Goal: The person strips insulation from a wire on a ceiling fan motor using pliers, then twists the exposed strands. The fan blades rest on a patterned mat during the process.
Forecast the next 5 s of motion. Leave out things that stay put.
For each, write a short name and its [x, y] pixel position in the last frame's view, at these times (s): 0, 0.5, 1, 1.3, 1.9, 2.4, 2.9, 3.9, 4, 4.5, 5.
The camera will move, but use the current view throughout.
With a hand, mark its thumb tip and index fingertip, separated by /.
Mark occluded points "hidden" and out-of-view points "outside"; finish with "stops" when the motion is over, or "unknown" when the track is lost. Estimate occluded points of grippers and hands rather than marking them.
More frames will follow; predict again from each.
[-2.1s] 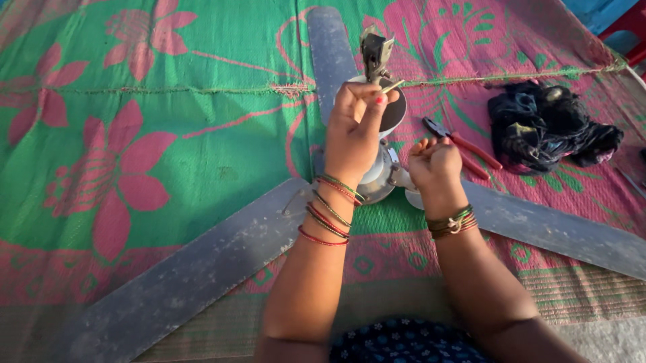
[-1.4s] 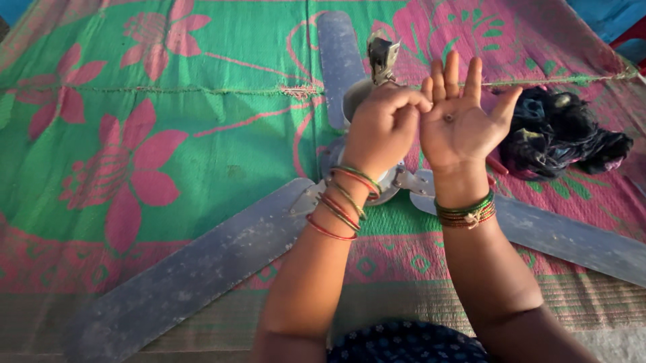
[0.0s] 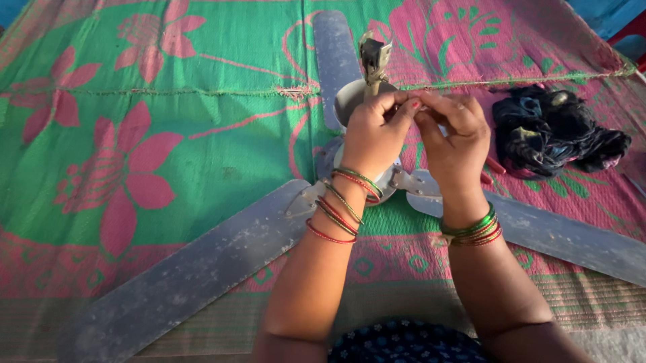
thin metal bolt: hidden [410, 98] [418, 101] [419, 104] [415, 105] [415, 110] stops
small metal nut: hidden [450, 99] [434, 101] [433, 103] [427, 103] [429, 105] stops
left hand: [415, 104]/[416, 99] [400, 103]/[410, 82] [406, 105]/[416, 94] [405, 107]/[416, 96] [405, 108]/[414, 98] [409, 112]/[417, 102] [402, 111]/[414, 99] [407, 112]/[417, 100] stops
right hand: [417, 114]/[428, 95] [449, 105]/[452, 91] [436, 109]/[437, 92] [436, 110]/[438, 94] [426, 107]/[429, 99] [431, 99]/[431, 118] [437, 114]/[445, 93] [435, 113]/[436, 101] [435, 111]/[435, 104] [435, 115]/[436, 101] [440, 111]/[436, 104]

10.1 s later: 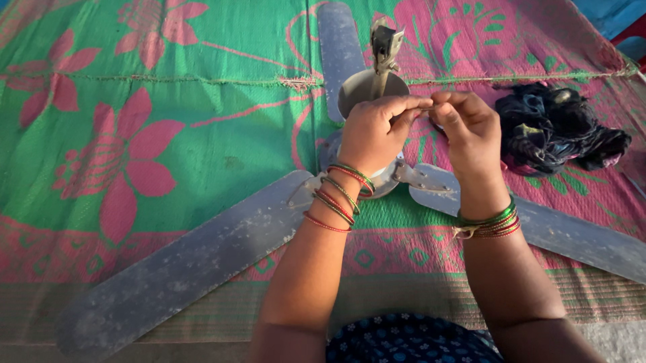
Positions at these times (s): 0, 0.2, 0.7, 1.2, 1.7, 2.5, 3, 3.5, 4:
right hand: [441, 109]/[439, 99] [436, 112]/[437, 99] [439, 110]/[441, 96] [436, 113]/[439, 97] [434, 116]/[437, 104] [433, 117]/[437, 104] [437, 117]/[443, 102] [431, 121]/[440, 97] [437, 118]/[442, 99]

